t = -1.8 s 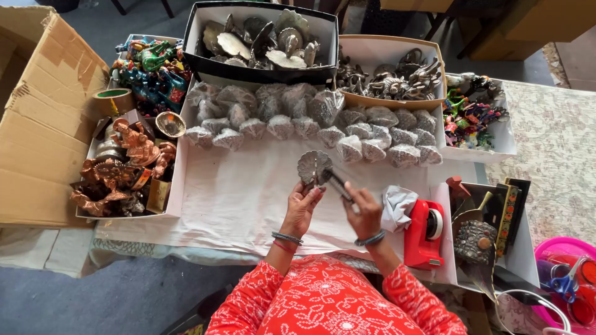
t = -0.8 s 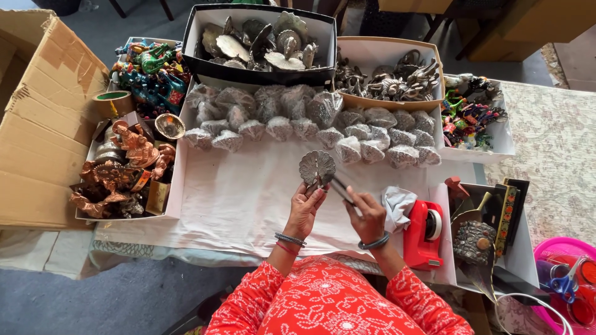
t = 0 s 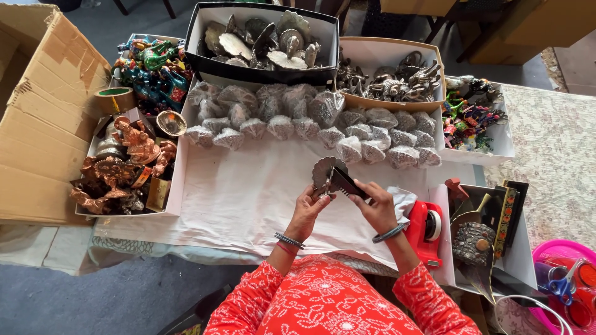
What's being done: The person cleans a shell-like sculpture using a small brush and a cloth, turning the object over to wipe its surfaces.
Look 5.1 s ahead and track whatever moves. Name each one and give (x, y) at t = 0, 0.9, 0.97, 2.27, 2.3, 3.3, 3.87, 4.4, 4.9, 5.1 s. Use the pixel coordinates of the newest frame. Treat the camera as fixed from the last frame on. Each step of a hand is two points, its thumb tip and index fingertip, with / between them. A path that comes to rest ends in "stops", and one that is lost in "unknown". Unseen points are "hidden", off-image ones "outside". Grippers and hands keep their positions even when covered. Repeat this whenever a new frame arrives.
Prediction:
scalloped silver shell-like sculpture: (325, 175) (319, 173) (322, 175) (344, 198) (345, 199) (342, 198) (344, 203) (335, 188) (335, 191) (341, 199)
small black brush: (348, 184) (360, 189) (368, 180) (356, 190) (352, 191) (360, 181) (342, 192) (370, 193) (368, 189) (359, 186)
left hand: (327, 197)/(328, 181) (314, 190)/(312, 175) (315, 191)/(315, 177) (329, 204)/(335, 188) (330, 205)/(336, 189) (326, 204)/(333, 188) (327, 205)/(335, 189) (320, 198)/(323, 183) (320, 201)/(325, 187) (326, 206)/(332, 192)
right hand: (351, 197)/(354, 178) (365, 202)/(369, 183) (371, 194)/(376, 175) (370, 189)/(362, 179) (366, 190)/(359, 180) (374, 184)/(369, 173) (360, 191)/(351, 180) (378, 205)/(381, 190) (376, 200)/(378, 185) (369, 196)/(370, 181)

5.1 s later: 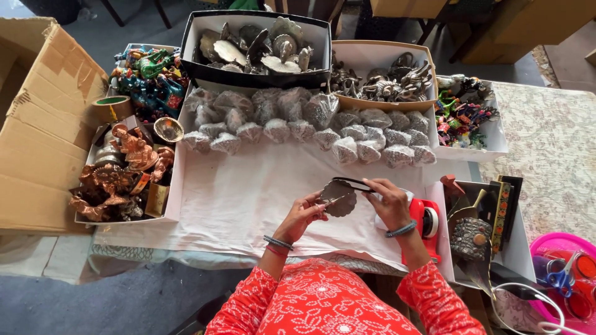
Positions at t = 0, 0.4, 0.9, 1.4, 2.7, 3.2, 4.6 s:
scalloped silver shell-like sculpture: (337, 198) (337, 198) (328, 184) (328, 181) (319, 175) (318, 174) (337, 201)
small black brush: (354, 184) (353, 184) (362, 186) (358, 185) (342, 198) (344, 193) (353, 184)
left hand: (321, 205)/(328, 191) (321, 205)/(327, 191) (315, 197)/(317, 182) (318, 197)/(319, 182) (317, 196)/(316, 183) (317, 195)/(316, 181) (320, 203)/(326, 189)
right hand: (364, 194)/(365, 179) (364, 193)/(362, 178) (370, 198)/(373, 183) (364, 197)/(370, 182) (347, 211)/(354, 196) (348, 206)/(355, 191) (367, 189)/(361, 176)

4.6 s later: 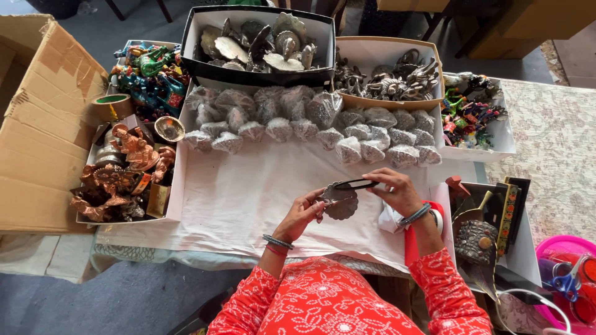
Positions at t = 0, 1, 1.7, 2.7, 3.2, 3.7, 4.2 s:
scalloped silver shell-like sculpture: (339, 201) (332, 183) (326, 180) (324, 178) (326, 180) (322, 181) (326, 183)
small black brush: (356, 184) (378, 174) (346, 186) (341, 205) (345, 201) (341, 193) (341, 200)
left hand: (322, 203)/(328, 189) (317, 194)/(319, 179) (326, 201)/(325, 184) (324, 204)/(322, 184) (324, 204)/(323, 186) (331, 204)/(321, 180) (325, 205)/(317, 182)
right hand: (370, 189)/(364, 176) (382, 188)/(389, 175) (342, 199)/(353, 179) (348, 219)/(346, 198) (354, 214)/(353, 195) (346, 207)/(349, 188) (342, 213)/(347, 193)

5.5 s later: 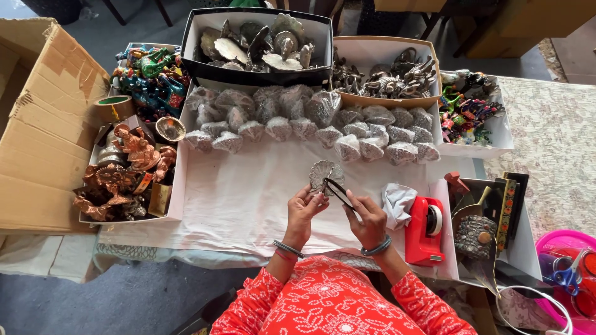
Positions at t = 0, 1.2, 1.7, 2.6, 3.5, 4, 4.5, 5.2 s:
scalloped silver shell-like sculpture: (325, 178) (325, 181) (337, 183) (328, 180) (330, 177) (322, 176) (331, 181) (325, 184)
small black brush: (339, 193) (339, 185) (366, 178) (348, 191) (344, 199) (342, 207) (344, 191) (338, 206)
right hand: (345, 206)/(348, 190) (335, 202)/(347, 184) (359, 193)/(375, 176) (345, 205)/(355, 186) (343, 213)/(350, 191) (342, 221)/(347, 199) (347, 201)/(349, 189) (339, 220)/(342, 201)

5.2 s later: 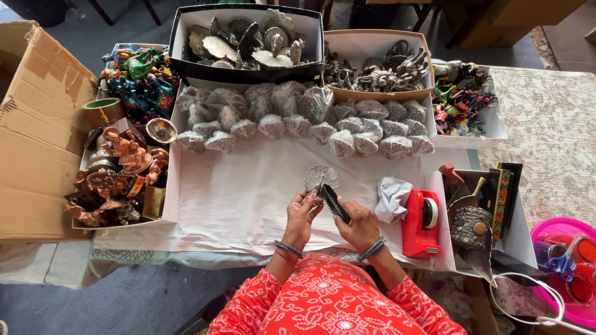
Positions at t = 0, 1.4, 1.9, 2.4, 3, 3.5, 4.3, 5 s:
scalloped silver shell-like sculpture: (320, 181) (324, 190) (318, 191) (316, 186) (305, 182) (313, 180) (334, 187) (304, 188)
small black brush: (334, 203) (335, 192) (334, 179) (311, 201) (338, 194) (343, 196) (339, 207) (323, 186)
left hand: (312, 195)/(312, 189) (315, 192)/(323, 188) (320, 195)/(324, 190) (310, 195)/(315, 194) (305, 186)/(309, 180) (312, 184)/(317, 180) (329, 189)/(334, 187) (300, 185)/(307, 184)
right hand: (335, 217)/(338, 197) (334, 210)/(342, 190) (333, 190)/(340, 171) (320, 212)/(314, 193) (340, 205)/(341, 184) (347, 207)/(346, 187) (345, 219)/(343, 198) (320, 198)/(330, 180)

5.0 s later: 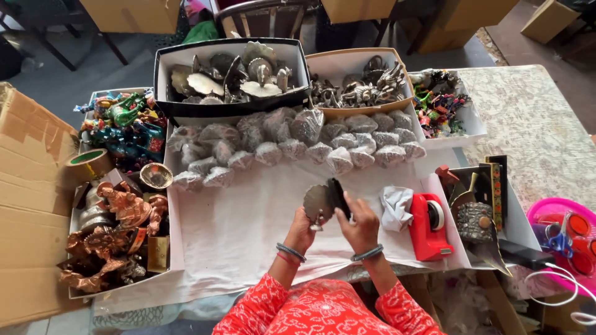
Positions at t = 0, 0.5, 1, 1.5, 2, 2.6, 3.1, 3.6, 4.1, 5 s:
scalloped silver shell-like sculpture: (318, 203) (309, 202) (310, 197) (309, 196) (308, 192) (303, 192) (306, 191) (300, 189) (307, 199) (303, 193)
small black brush: (339, 198) (324, 202) (327, 194) (327, 211) (303, 204) (297, 210) (295, 203) (317, 189) (307, 185) (324, 198)
left hand: (314, 201)/(320, 199) (307, 199)/(316, 200) (308, 196)/(313, 194) (303, 195)/(309, 194) (301, 194)/(307, 193) (297, 194)/(301, 191) (296, 190)/(304, 188) (294, 186)/(300, 183) (311, 199)/(312, 201) (301, 193)/(304, 191)
right hand: (337, 210)/(345, 192) (323, 213)/(330, 194) (325, 206)/(332, 188) (328, 221)/(329, 201) (313, 214)/(305, 196) (303, 221)/(300, 202) (300, 215)/(299, 193) (318, 200)/(323, 182) (312, 198)/(314, 178) (323, 208)/(329, 189)

